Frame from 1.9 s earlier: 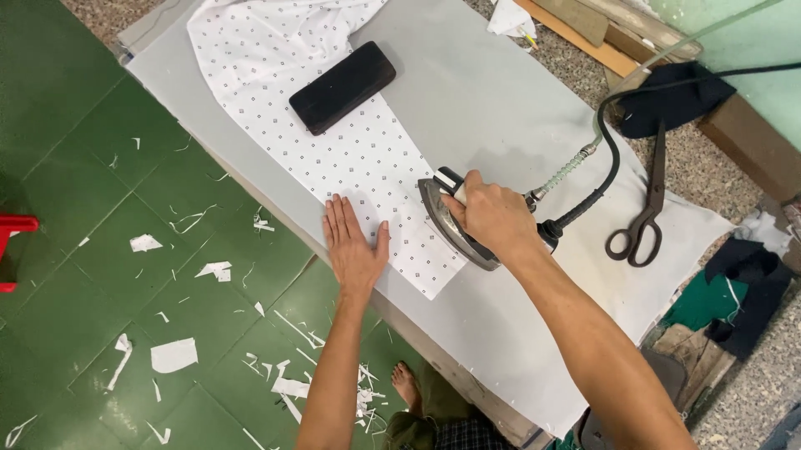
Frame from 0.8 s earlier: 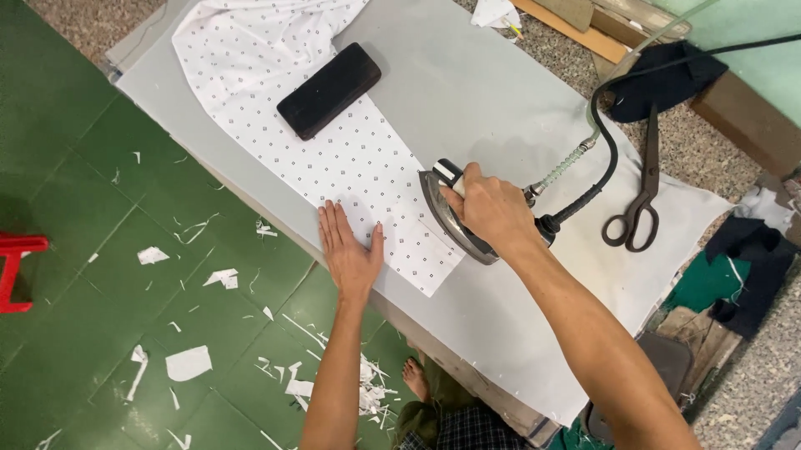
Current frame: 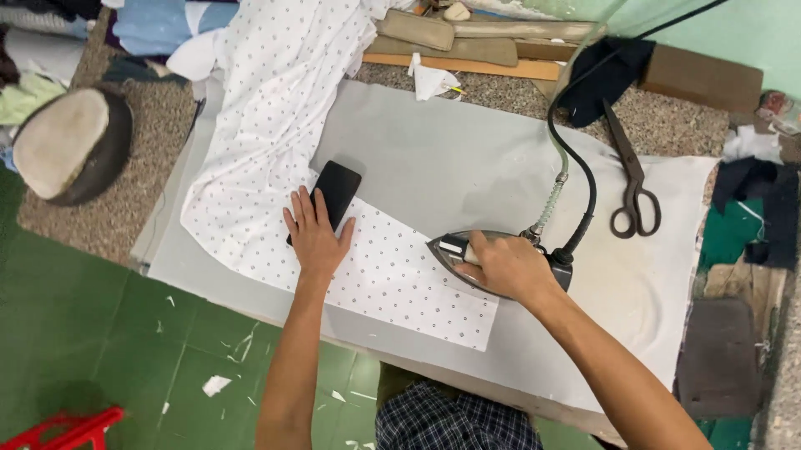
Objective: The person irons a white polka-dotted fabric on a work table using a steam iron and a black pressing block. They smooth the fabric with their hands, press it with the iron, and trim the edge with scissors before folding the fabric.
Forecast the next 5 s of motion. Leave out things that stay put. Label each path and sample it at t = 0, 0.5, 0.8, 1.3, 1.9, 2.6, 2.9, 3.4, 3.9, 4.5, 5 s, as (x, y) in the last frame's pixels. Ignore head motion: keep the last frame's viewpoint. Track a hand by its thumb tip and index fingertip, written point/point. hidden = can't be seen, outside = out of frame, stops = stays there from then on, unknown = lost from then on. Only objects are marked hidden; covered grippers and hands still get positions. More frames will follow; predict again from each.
steam iron: (496, 262) (494, 260) (482, 254) (485, 255) (491, 257) (522, 272) (542, 283) (604, 308) (616, 305) (503, 241) (381, 198)
black pressing block: (327, 200) (332, 242) (320, 248) (320, 244) (319, 246) (314, 249) (313, 251) (468, 270) (425, 199) (402, 138) (402, 138)
left hand: (350, 216)/(318, 191) (350, 250)/(335, 225) (341, 250)/(322, 232) (341, 252)/(321, 233) (345, 252)/(322, 233) (341, 254)/(314, 235) (337, 255)/(314, 235) (480, 292)/(502, 270) (436, 220)/(453, 197) (353, 248)/(338, 222) (341, 220)/(326, 191)
right hand: (461, 270)/(479, 249) (464, 265)/(473, 244) (457, 258)/(468, 241) (460, 259)/(472, 250) (460, 262)/(482, 253) (486, 274)/(505, 268) (506, 285)/(526, 281) (577, 292)/(601, 293) (581, 295)/(601, 292) (471, 240)/(496, 229) (345, 202)/(369, 194)

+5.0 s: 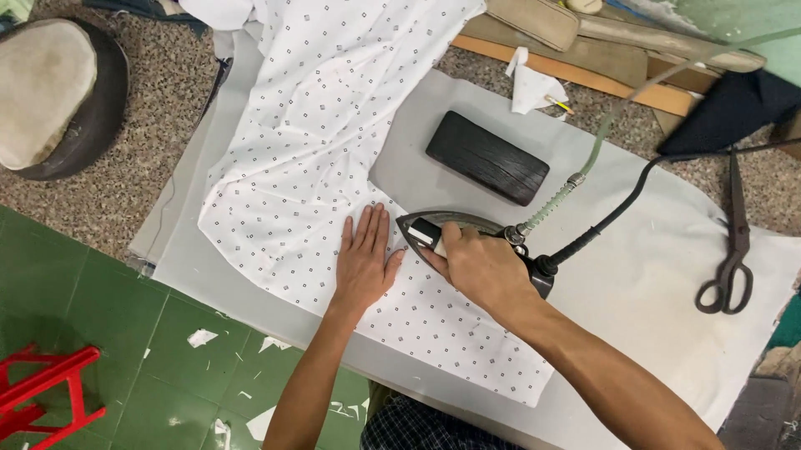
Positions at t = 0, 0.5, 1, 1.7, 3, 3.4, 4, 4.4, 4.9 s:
steam iron: (471, 250) (446, 229) (592, 351) (601, 260) (593, 236) stops
black pressing block: (487, 157) (487, 157) (488, 161) (529, 315) (625, 347) (683, 353) stops
large tailor's scissors: (735, 244) (735, 244) (735, 244) (735, 244) (772, 384) outside outside outside outside
left hand: (403, 250)/(388, 212) (383, 259)/(362, 219) (495, 217)/(500, 168) (550, 357)/(578, 328) (651, 389)/(678, 362) (708, 401)/(735, 371) (510, 368)/(516, 334) outside/(549, 399) outside/(544, 412)
right hand: (428, 252)/(458, 244) (399, 233)/(428, 226) (563, 357)/(596, 341) (616, 246)/(637, 236) (748, 431)/(785, 410) outside (763, 443)/(795, 439) outside outside

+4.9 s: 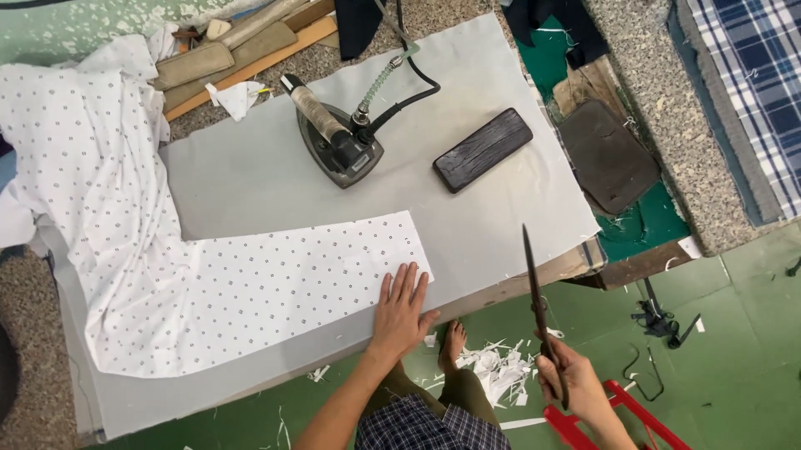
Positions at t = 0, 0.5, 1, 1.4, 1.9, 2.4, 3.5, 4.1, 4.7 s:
large tailor's scissors: (541, 312) (499, 333) (460, 336) (459, 330) (447, 321) (446, 318) (430, 289) (422, 268) (424, 259)
left hand: (439, 312)/(426, 273) (438, 302)/(415, 265) (423, 286)/(412, 264) (426, 278)/(423, 273) stops
right hand: (540, 360)/(536, 335) (510, 371)/(503, 358) (483, 371)/(472, 367) (477, 371)/(480, 362) (456, 366)/(460, 376) (452, 364)/(456, 368) (444, 335)/(442, 338) (434, 313)/(437, 324) (435, 306)/(435, 313)

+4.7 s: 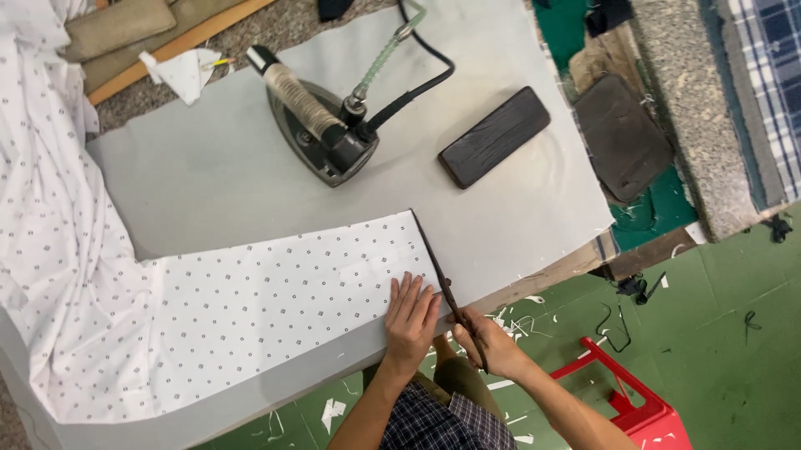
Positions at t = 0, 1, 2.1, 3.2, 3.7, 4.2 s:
steam iron: (322, 125) (322, 125) (322, 125) (355, 138) (370, 150) (300, 201)
black pressing block: (493, 136) (493, 136) (493, 136) (493, 136) (522, 116) (393, 277)
large tailor's scissors: (447, 289) (739, 98) hidden (723, 82) stops
left hand: (440, 298)/(432, 287) (534, 253)/(516, 215) (299, 371)/(276, 358) (517, 208)/(516, 184) (531, 152)/(521, 116) (414, 300)/(383, 276)
right hand: (453, 328)/(448, 330) (700, 131)/(705, 119) (434, 120)/(434, 100) (312, 123)/(331, 105) (325, 142)/(343, 114) (262, 222)/(252, 186)

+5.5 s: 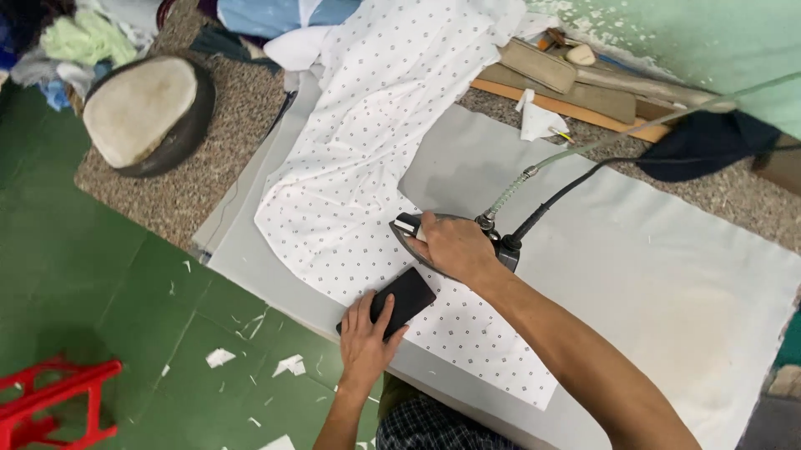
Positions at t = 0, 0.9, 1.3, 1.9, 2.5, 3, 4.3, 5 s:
steam iron: (453, 245) (706, 391) (743, 363) (733, 368) stops
black pressing block: (389, 306) (583, 283) (651, 257) stops
white polka-dotted shirt fabric: (357, 188) (357, 188) (357, 188) (359, 171) (377, 193) (273, 240) (379, 198) (382, 190)
left hand: (408, 325)/(393, 295) (584, 312)/(617, 298) (513, 354)/(532, 342) (324, 311)/(330, 284) (280, 253)/(293, 246) (141, 219)/(114, 208) (450, 292)/(459, 267) (490, 338)/(500, 301)
right hand: (412, 243)/(433, 233) (719, 358)/(742, 368) (718, 394)/(778, 382) (522, 409)/(522, 385) outside/(643, 431) outside/(558, 442) (505, 389)/(520, 362) (589, 435)/(612, 422)

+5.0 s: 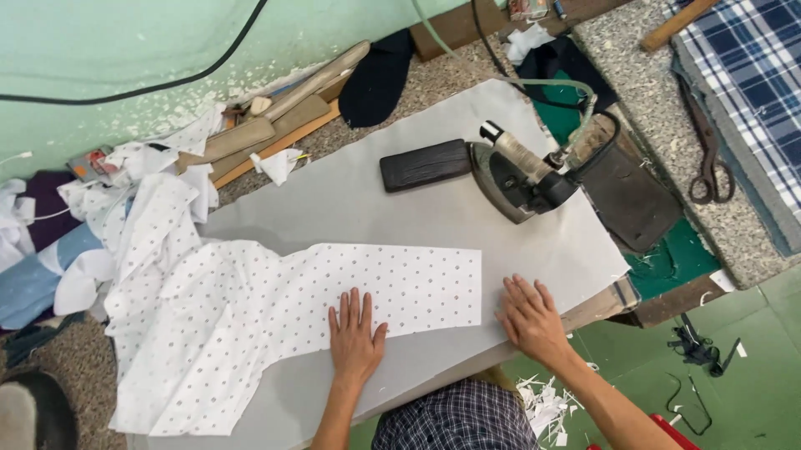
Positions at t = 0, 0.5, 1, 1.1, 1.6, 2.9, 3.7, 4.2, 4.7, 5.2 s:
steam iron: (517, 177) (521, 185) (535, 226) (543, 241) (481, 317) (312, 345) (312, 342) (315, 341) (426, 323) (468, 322)
black pressing block: (425, 165) (425, 165) (425, 165) (425, 165) (425, 165) (425, 165) (374, 336) (339, 448) (308, 321) (307, 319)
left hand: (386, 322)/(367, 292) (447, 300)/(421, 276) (513, 310)/(490, 277) (500, 312)/(475, 280) (403, 355)/(376, 328) (454, 249)/(431, 228) (452, 290)/(459, 287) outside/(320, 448) (324, 326)/(302, 307) (327, 319)/(304, 302)
right hand: (495, 311)/(494, 289) (551, 202)/(542, 176) (515, 212)/(531, 192) (524, 233)/(538, 212) (460, 336)/(454, 304) (279, 381)/(288, 354) (282, 385)/(283, 358) (284, 383)/(289, 354) (394, 349)/(408, 328) (440, 344)/(458, 326)

